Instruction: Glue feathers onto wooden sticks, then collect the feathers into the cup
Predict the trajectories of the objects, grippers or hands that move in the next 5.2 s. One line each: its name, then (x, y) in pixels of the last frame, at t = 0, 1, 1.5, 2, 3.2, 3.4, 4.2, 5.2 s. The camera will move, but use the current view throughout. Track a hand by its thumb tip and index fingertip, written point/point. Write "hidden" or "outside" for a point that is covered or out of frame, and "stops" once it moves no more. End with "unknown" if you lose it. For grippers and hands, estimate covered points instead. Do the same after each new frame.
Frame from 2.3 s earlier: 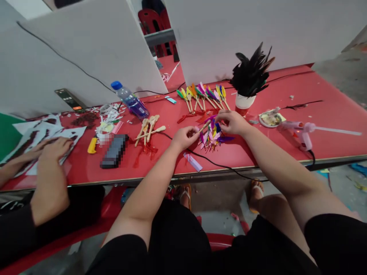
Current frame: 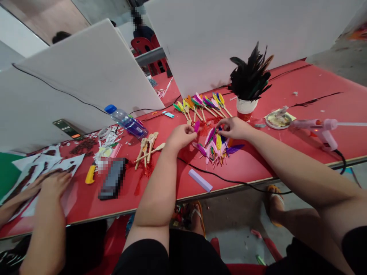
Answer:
bunch of colorful feathers: (215, 144) (217, 143) (215, 138) (199, 128) (205, 132) (206, 131) (193, 124) (199, 120)
left hand: (196, 137)/(193, 136) (214, 138)/(209, 138) (225, 146)/(215, 127) (209, 125)/(203, 115) (223, 135)/(215, 132) (224, 136)/(216, 134) (210, 122)/(208, 126) (213, 125)/(205, 126)
right hand: (218, 133)/(217, 130) (219, 145)/(227, 141) (218, 141)/(218, 137) (216, 127)/(218, 126) (216, 141)/(212, 127) (217, 141)/(212, 127) (214, 146)/(207, 129) (210, 134)/(212, 135)

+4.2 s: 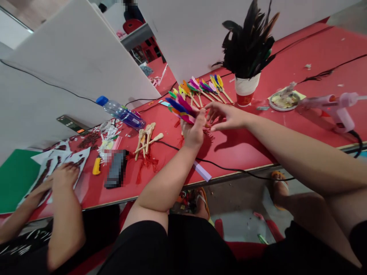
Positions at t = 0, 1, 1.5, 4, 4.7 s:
bunch of colorful feathers: (185, 111) (192, 106) (194, 113) hidden (195, 112)
left hand: (203, 107)/(203, 112) (207, 110)/(200, 112) (211, 114)/(199, 106) unknown
right hand: (209, 134)/(202, 115) (205, 121)/(208, 121) (207, 126)/(210, 126) (211, 130)/(206, 127) (208, 120)/(203, 121)

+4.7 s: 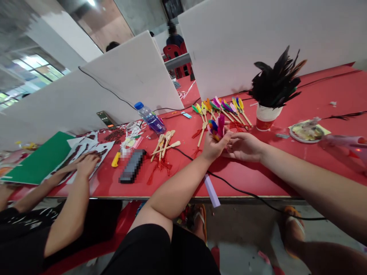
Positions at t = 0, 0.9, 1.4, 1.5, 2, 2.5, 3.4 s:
bunch of colorful feathers: (217, 128) (217, 128) (214, 124) (217, 124) (227, 131) (218, 129) (227, 132)
left hand: (233, 131)/(231, 126) (236, 132)/(229, 130) (225, 126)/(223, 137) (228, 128)/(225, 137) (236, 134)/(234, 137) (232, 129)/(225, 133) (238, 130)/(234, 136)
right hand: (228, 137)/(222, 137) (228, 129)/(224, 136) (225, 129)/(224, 137) (227, 128)/(226, 132) (240, 118)/(239, 122) (225, 137)/(233, 136) unknown

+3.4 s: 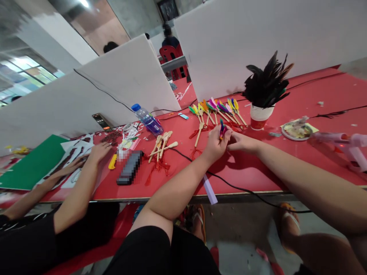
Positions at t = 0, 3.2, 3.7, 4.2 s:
bunch of colorful feathers: (222, 132) (303, 84) (301, 70) (271, 88)
bunch of black feathers: (266, 86) (256, 84) (252, 88) (251, 84)
left hand: (232, 130)/(229, 136) (263, 99)/(262, 105) (262, 110)/(270, 95) (255, 107)/(254, 107)

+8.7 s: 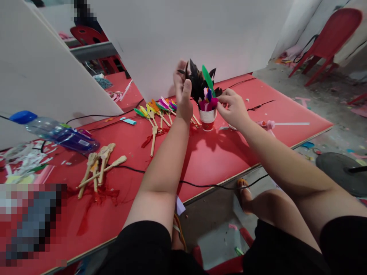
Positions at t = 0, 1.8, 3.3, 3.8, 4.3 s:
slim lilac case: (179, 205) (179, 205) (129, 210) (144, 197) (143, 186)

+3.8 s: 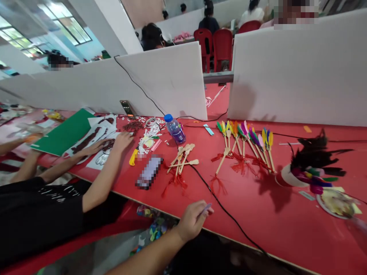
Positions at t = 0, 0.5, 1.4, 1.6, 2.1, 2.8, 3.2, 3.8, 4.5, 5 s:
slim lilac case: (205, 210) (204, 196) (203, 199) (205, 197) (189, 189) (189, 189) (189, 189) hidden hidden hidden
wooden stick with green and yellow feathers: (225, 131) (225, 131) (225, 131) (225, 131) (225, 131) (218, 134) (249, 153) (233, 159) (226, 158) (230, 162)
bare wooden stick with red tassel: (222, 160) (222, 160) (222, 160) (222, 160) (226, 157) (204, 154) stops
left hand: (207, 210)/(212, 213) (206, 197)/(207, 185) (205, 198)/(209, 194) (204, 200)/(209, 195) (224, 161)/(224, 154) (225, 147)/(223, 146) (244, 167)/(240, 171) (231, 149)/(235, 158) (210, 143)/(221, 148) (236, 158)/(230, 159)

